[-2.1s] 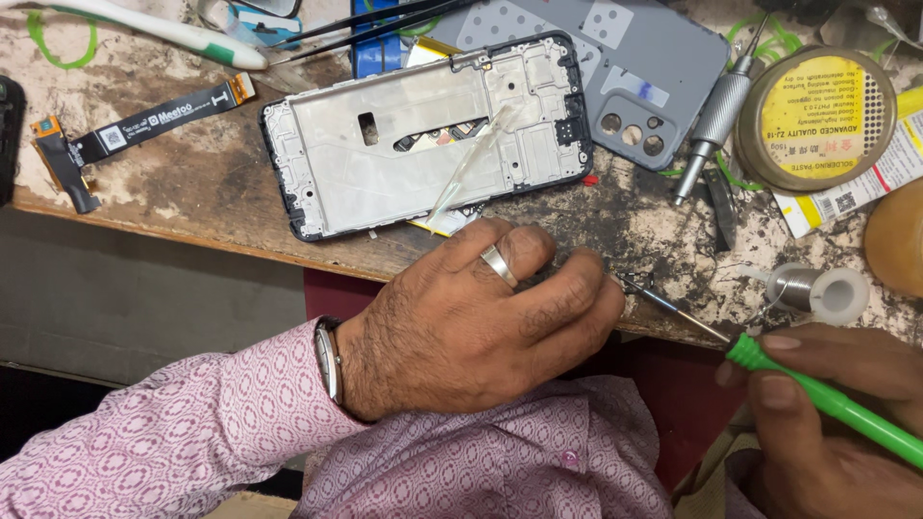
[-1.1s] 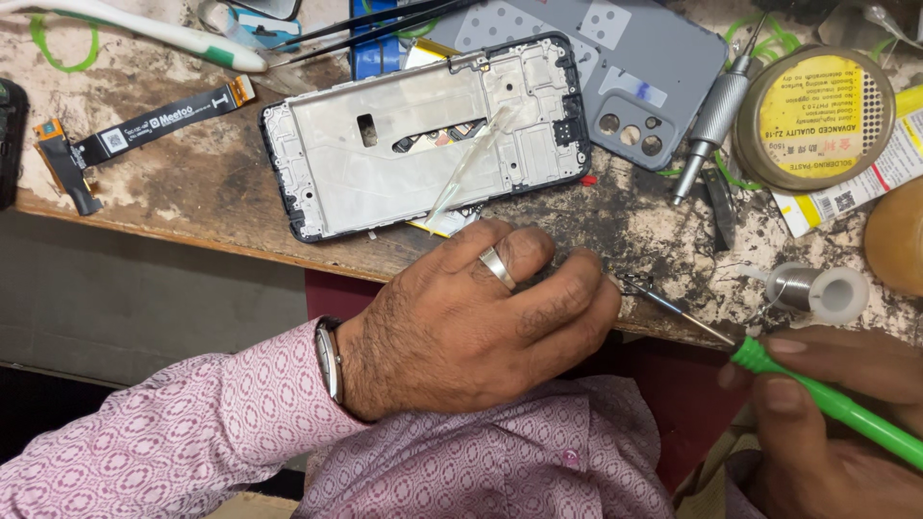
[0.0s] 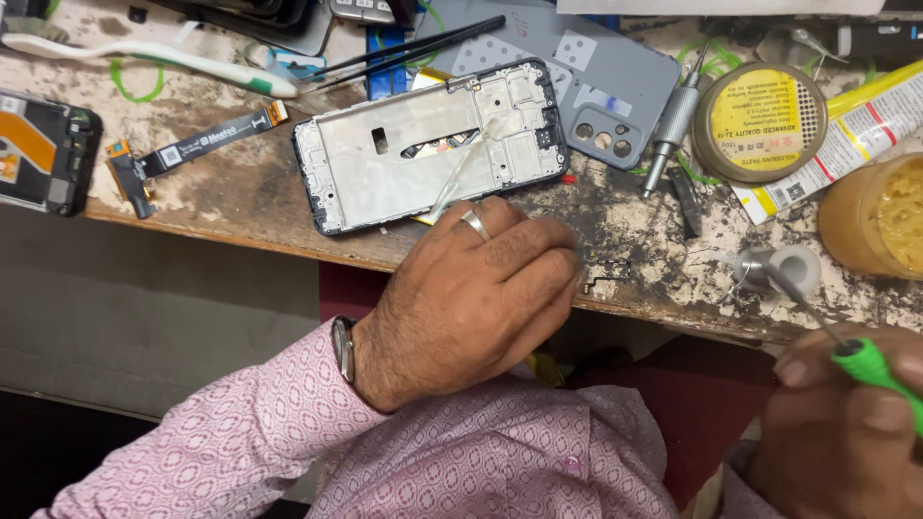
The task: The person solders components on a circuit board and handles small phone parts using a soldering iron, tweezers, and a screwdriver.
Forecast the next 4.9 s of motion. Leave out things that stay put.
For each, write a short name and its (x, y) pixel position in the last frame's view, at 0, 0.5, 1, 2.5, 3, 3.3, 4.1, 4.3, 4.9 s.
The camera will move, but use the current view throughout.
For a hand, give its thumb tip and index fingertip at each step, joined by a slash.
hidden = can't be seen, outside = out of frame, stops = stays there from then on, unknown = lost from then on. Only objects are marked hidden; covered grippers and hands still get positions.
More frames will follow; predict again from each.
green-handled soldering iron: (867, 366) hidden hidden (830, 281) (814, 288) (811, 288) (799, 309) (789, 340) (737, 368)
black tweezers: (408, 52) (408, 52) (408, 52) (505, 281) (505, 273) (502, 270) (511, 282) stops
left hand: (568, 293)/(571, 266) (549, 362)/(551, 344) (345, 123)/(349, 95) (547, 287)/(547, 260) (542, 286)/(543, 259) (541, 283)/(538, 252) (550, 293)/(550, 263) stops
right hand: (877, 389)/(880, 361) (882, 324)/(864, 306) (892, 328)/(850, 317) (810, 361)/(803, 387) (811, 381)/(790, 399) (812, 384)/(786, 397) (812, 396)/(776, 394) (811, 398)/(770, 394) (748, 392)/(761, 348)

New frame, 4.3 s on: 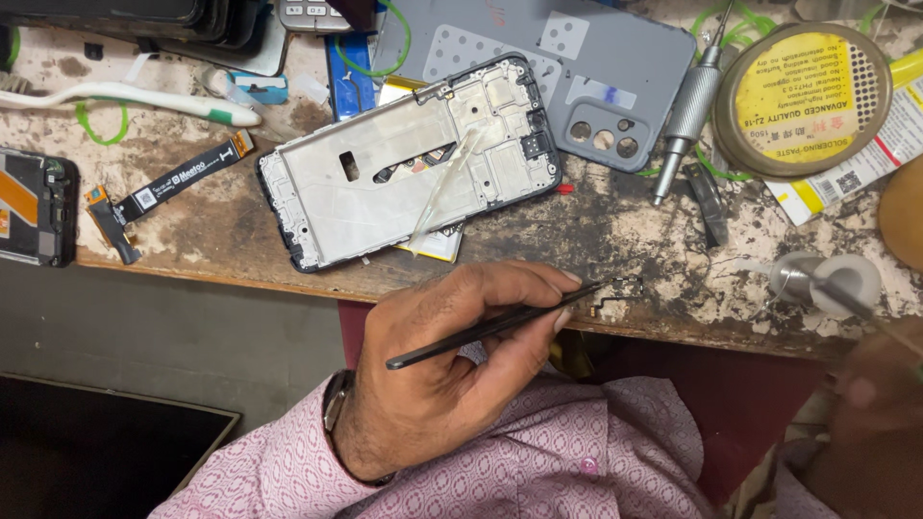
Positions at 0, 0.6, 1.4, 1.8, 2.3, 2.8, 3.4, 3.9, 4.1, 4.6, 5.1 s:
green-handled soldering iron: (894, 334) (815, 381) (760, 365) stops
right hand: outside/(867, 399) (830, 411)/(850, 356) (764, 378)/(782, 345) (760, 377)/(781, 353) (759, 379)/(779, 347) (756, 379)/(776, 352) (753, 376)/(771, 351) (757, 376)/(772, 353) (757, 377)/(772, 346) (758, 376)/(775, 352) (760, 380)/(779, 351)

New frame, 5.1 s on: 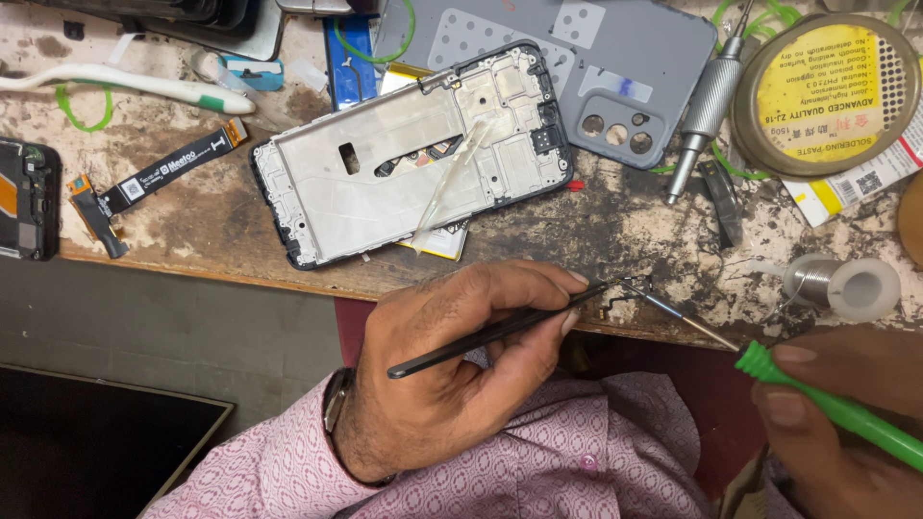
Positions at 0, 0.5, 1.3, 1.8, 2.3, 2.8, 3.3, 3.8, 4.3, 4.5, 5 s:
green-handled soldering iron: (770, 369) (776, 371) (792, 369) (786, 371) (776, 367) stops
right hand: (774, 384)/(795, 354) (781, 387)/(799, 350) (804, 385)/(826, 355) (793, 386)/(814, 351) (782, 379)/(799, 355) (778, 379)/(797, 361) (775, 378)/(799, 358) (776, 381)/(797, 366) (778, 379)/(802, 359) (780, 380)/(804, 359) (781, 381)/(804, 366)

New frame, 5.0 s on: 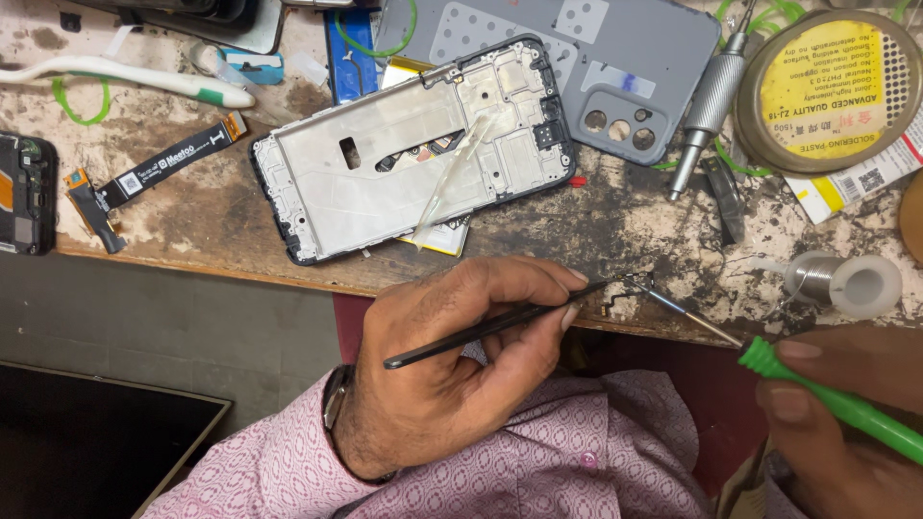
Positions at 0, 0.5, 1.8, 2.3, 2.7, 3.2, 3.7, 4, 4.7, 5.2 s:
green-handled soldering iron: (774, 365) (774, 365) (798, 362) (817, 358) (858, 364) (859, 369) (835, 377) (745, 378) (701, 391) (907, 402)
black tweezers: (498, 321) (500, 321) (500, 318) (499, 320) (496, 364) (486, 351) (483, 352) (502, 348) (500, 355) (519, 371)
small black circuit board: (627, 285) (627, 285) (627, 285) (627, 285) (612, 315) (612, 310) (614, 308) (621, 307) (599, 305) (616, 302)
left hand: (558, 324)/(550, 294) (558, 325)/(550, 295) (556, 324)/(552, 292) (553, 324)/(549, 293) (560, 374)/(553, 341) (547, 359)/(540, 321) (548, 360)/(534, 322) (562, 349)/(548, 306) (550, 349)/(533, 320) (581, 367)/(573, 338)
right hand: (777, 379)/(799, 365) (778, 380)/(800, 359) (806, 380)/(831, 351) (830, 379)/(856, 357) (853, 401)/(887, 353) (853, 397)/(892, 358) (768, 381)/(793, 383) (679, 363)/(685, 363) (652, 376)/(651, 376) (809, 422)/(874, 388)

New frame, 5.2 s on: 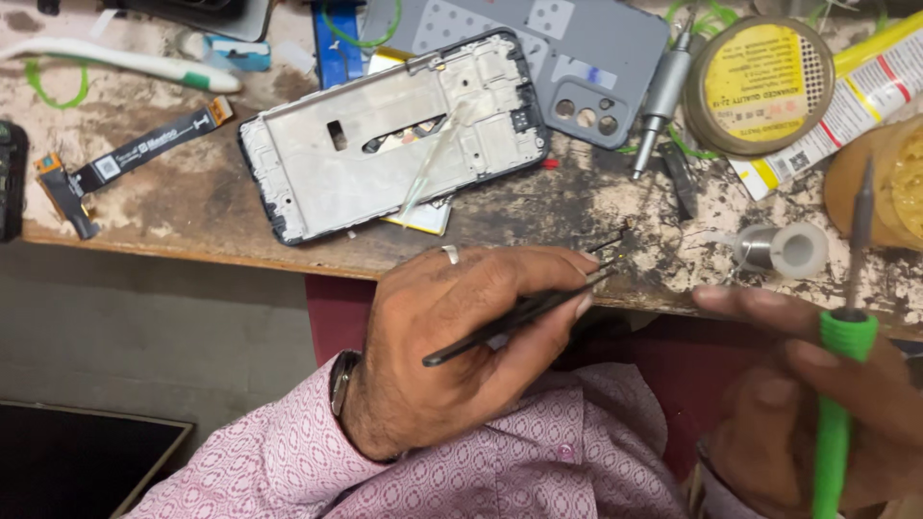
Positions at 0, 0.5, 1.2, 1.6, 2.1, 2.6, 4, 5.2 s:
green-handled soldering iron: (847, 346) (786, 371) (785, 372) (788, 374) (762, 382) (733, 396) (699, 384) (681, 380)
black tweezers: (519, 313) (538, 314) (586, 355) (611, 376) (623, 366) (590, 364) stops
small black circuit board: (607, 249) (636, 250) (644, 248) (642, 244) (643, 244) (620, 249) (604, 254) (604, 254)
left hand: (575, 309)/(570, 279) (597, 303)/(606, 280) (587, 340)/(624, 282) (588, 294)/(646, 266) (601, 289)/(653, 259) (572, 296)/(613, 269) (567, 304)/(616, 266) (564, 312)/(612, 268)
right hand: (766, 373)/(820, 336) (789, 369)/(711, 358) (792, 355)/(716, 352) (800, 381)/(743, 365) (778, 403)/(730, 371) (718, 411)/(699, 384) (702, 411)/(711, 358) (698, 405)/(705, 358)

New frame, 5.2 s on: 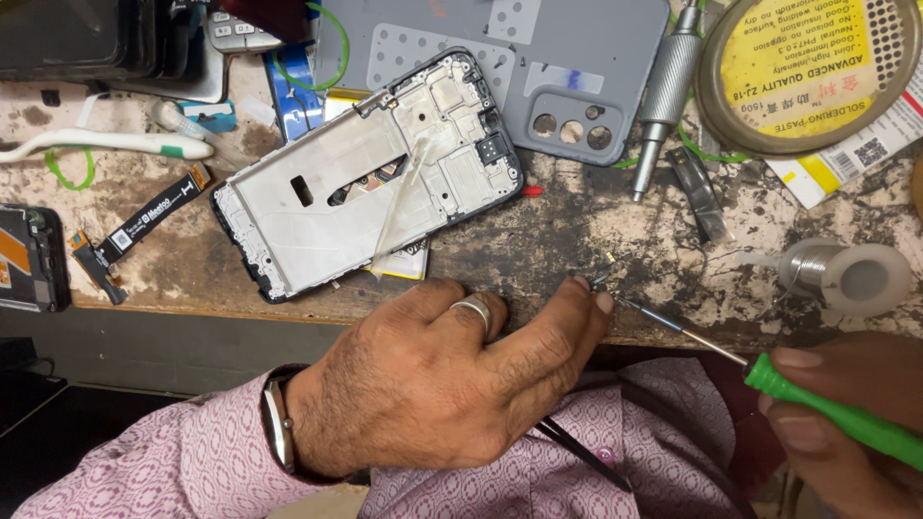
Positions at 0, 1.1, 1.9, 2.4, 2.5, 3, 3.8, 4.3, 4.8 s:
green-handled soldering iron: (782, 382) (784, 383) (788, 382) (792, 380) (799, 379) (795, 367) (823, 366) (867, 386) outside
black tweezers: (567, 440) (565, 434) (566, 436) (568, 436) (568, 435) (574, 434) (570, 453) (565, 407) (563, 415)
left hand: (544, 362)/(598, 304) (544, 359)/(591, 304) (540, 363)/(589, 305) (537, 363)/(588, 305) (537, 363)/(589, 305) (555, 364)/(587, 312) (524, 370)/(577, 319) (533, 328)/(523, 302) (524, 343)/(512, 329)
right hand: (808, 415)/(817, 353) (806, 412)/(817, 354) (811, 410)/(820, 354) (814, 407)/(822, 353) (816, 408)/(822, 354) (811, 397)/(812, 339) (827, 387)/(843, 333) (875, 405)/(900, 370) outside

